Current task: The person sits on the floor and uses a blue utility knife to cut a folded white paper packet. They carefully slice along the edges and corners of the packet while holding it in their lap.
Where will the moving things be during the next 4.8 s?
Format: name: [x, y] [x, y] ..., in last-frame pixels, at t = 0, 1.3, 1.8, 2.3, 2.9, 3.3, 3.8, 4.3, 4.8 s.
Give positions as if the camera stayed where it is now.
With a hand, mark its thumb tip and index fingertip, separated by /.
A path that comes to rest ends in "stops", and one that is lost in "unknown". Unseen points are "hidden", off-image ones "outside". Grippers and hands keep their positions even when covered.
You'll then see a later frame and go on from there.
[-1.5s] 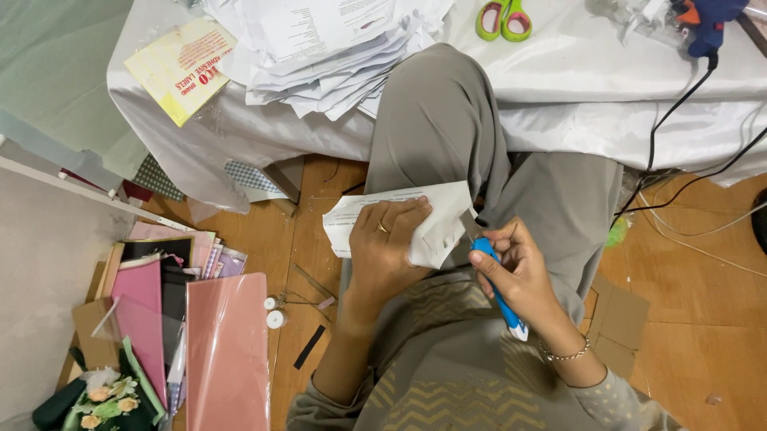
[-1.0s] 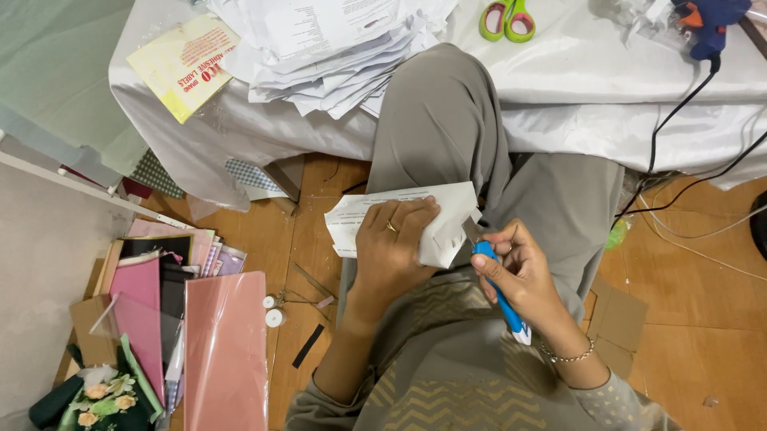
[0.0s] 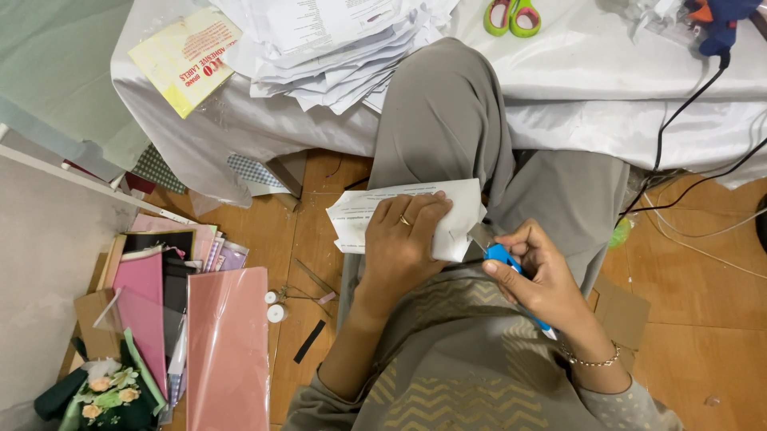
folded white paper packet: [410, 220] [413, 215] [412, 212] [412, 214] [446, 263] [448, 256] [431, 234] [445, 232] [464, 225]
blue utility knife: [513, 278] [505, 295] [510, 296] [508, 298] [523, 287] [532, 263] [502, 274] [504, 272] [507, 264]
left hand: [455, 225]/[447, 206] [453, 209]/[448, 198] [450, 203]/[450, 195] [449, 205]/[450, 194] [475, 289]/[455, 243] [468, 268]/[443, 223] [423, 188]/[406, 173] [440, 252]/[410, 177] [441, 266]/[442, 184]
right hand: [491, 269]/[499, 243] [484, 268]/[491, 250] [488, 262]/[495, 247] [488, 267]/[492, 252] [502, 280]/[505, 255] [512, 266]/[513, 241] [481, 281]/[487, 257] [486, 276]/[491, 256] [493, 266]/[483, 269]

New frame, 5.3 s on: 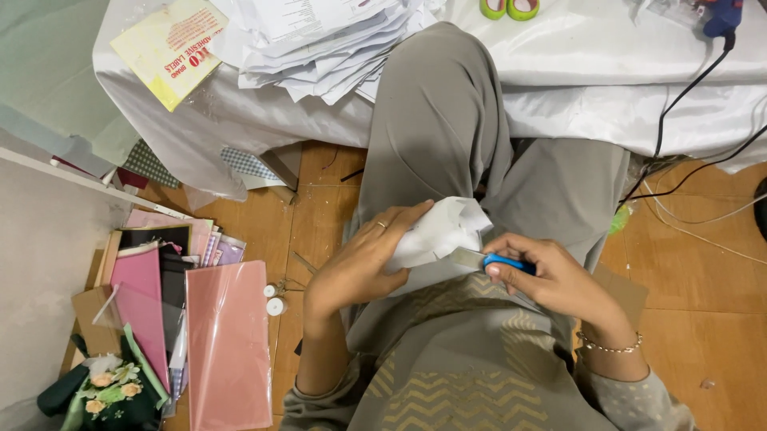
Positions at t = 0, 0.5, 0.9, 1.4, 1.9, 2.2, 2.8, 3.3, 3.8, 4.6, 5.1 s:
folded white paper packet: [437, 237] [419, 251] [425, 250] [459, 242] [463, 243] [463, 243] [463, 225] [457, 250] [439, 247] [451, 248] [457, 264]
blue utility knife: [506, 263] [515, 263] [525, 265] [520, 259] [513, 266] [505, 269] [507, 259] [524, 294] [519, 283] [527, 281] [547, 284]
left hand: [405, 271]/[430, 205] [458, 256]/[475, 213] [449, 245]/[473, 229] [472, 254]/[481, 236] [471, 257]/[478, 224] [473, 255]/[479, 225] [480, 252]/[459, 200] [483, 282]/[464, 230] [476, 273]/[447, 223] [486, 279]/[464, 235] [489, 299]/[461, 240]
right hand: [489, 270]/[478, 262] [497, 276]/[479, 239] [509, 274]/[505, 255] [501, 265]/[504, 257] [495, 271]/[499, 260] [490, 267]/[493, 261] [487, 263]/[498, 244] [505, 303]/[512, 290] [497, 292]/[511, 274] [507, 293]/[517, 275] [533, 299]/[545, 283]

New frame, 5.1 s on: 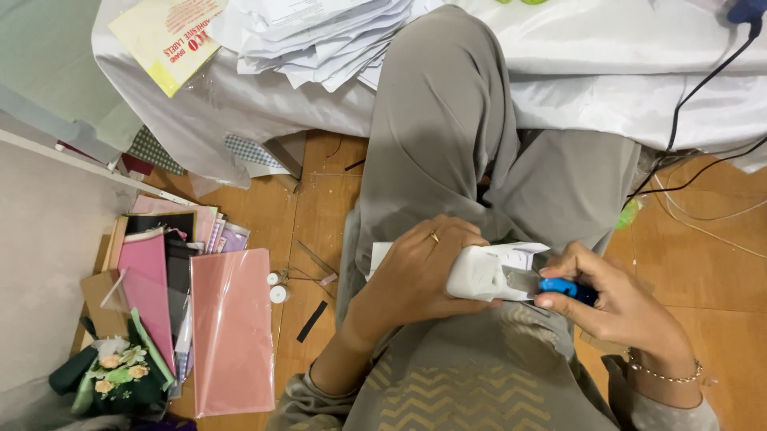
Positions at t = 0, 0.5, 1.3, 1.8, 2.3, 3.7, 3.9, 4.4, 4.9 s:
folded white paper packet: [470, 269] [481, 247] [444, 231] [457, 225] [472, 237] [459, 238] stops
blue utility knife: [558, 287] [556, 273] [508, 254] [527, 241] [561, 261] [518, 282] [520, 289] [514, 291] [509, 285]
left hand: [502, 306]/[475, 245] [488, 268]/[473, 207] [420, 189]/[426, 168] [410, 202]/[429, 167] [444, 232]/[425, 212] [475, 248]/[461, 236] [470, 244]/[457, 234] [469, 240]/[455, 241] [468, 238]/[460, 235]
right hand: [544, 302]/[556, 287] [537, 283]/[541, 268] [473, 272]/[483, 223] [485, 247]/[505, 198] [556, 260]/[563, 229] [498, 256]/[512, 259] [517, 259]/[520, 258] [510, 269]/[519, 268] [504, 274]/[514, 272]

